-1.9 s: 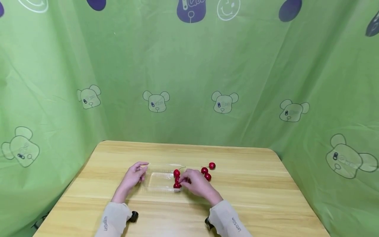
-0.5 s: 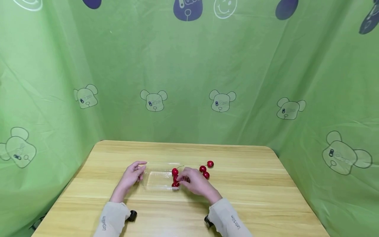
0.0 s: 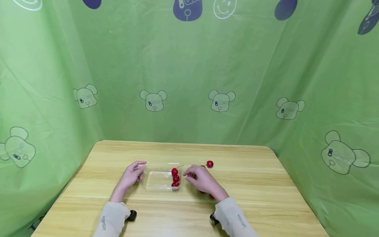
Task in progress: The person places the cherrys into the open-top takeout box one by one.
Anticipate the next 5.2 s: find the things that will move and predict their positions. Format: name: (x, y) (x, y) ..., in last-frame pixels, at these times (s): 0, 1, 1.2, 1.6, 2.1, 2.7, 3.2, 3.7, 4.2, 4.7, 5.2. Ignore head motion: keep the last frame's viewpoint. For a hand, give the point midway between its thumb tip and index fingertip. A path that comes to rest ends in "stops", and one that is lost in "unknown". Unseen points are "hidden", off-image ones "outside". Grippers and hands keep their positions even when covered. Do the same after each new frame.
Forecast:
right hand: (194, 175) (212, 171) (211, 173) (209, 176) (208, 177) (207, 175) (210, 169) (213, 164) stops

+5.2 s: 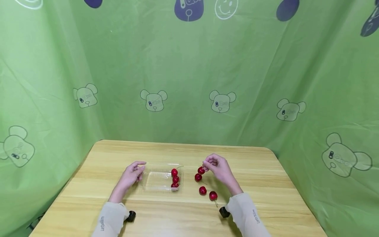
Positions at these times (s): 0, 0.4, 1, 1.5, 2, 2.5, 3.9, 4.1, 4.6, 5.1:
red cherry: (201, 170) (198, 170) (191, 170) (187, 170) (182, 169) (175, 169) (168, 171) stops
right hand: (213, 162) (211, 162) (206, 162) (202, 162) (198, 161) (191, 160) (182, 165) stops

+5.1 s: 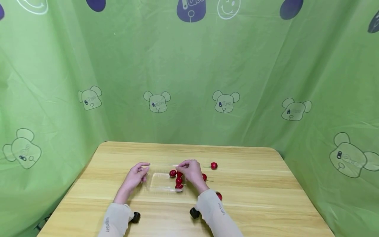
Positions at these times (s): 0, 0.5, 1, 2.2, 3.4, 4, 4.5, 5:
right hand: (186, 167) (187, 167) (196, 161) (222, 174) (220, 181) (221, 180) (221, 176) (221, 172)

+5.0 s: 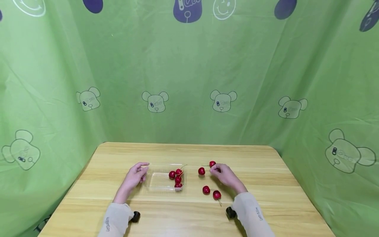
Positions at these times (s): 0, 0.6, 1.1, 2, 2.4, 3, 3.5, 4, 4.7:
red cherry: (201, 171) (200, 169) (196, 169) (180, 169) (176, 172) (172, 176) (172, 179) (171, 181) (170, 183)
right hand: (219, 171) (218, 168) (214, 168) (199, 167) (194, 170) (189, 173) (188, 175) stops

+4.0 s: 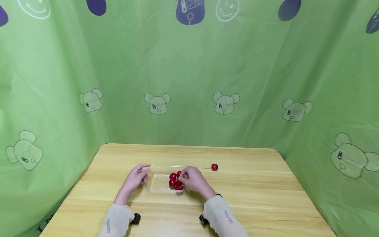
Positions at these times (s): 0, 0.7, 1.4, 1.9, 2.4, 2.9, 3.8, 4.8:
right hand: (189, 179) (189, 179) (193, 173) (212, 169) (226, 181) (226, 188) stops

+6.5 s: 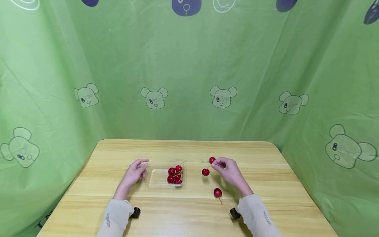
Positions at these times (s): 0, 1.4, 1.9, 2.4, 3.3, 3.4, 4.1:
red cherry: (205, 172) (190, 170) (182, 173) (174, 177) (172, 179) (172, 179) (171, 182)
right hand: (221, 165) (206, 163) (197, 166) (188, 169) (186, 174) (186, 174) (187, 177)

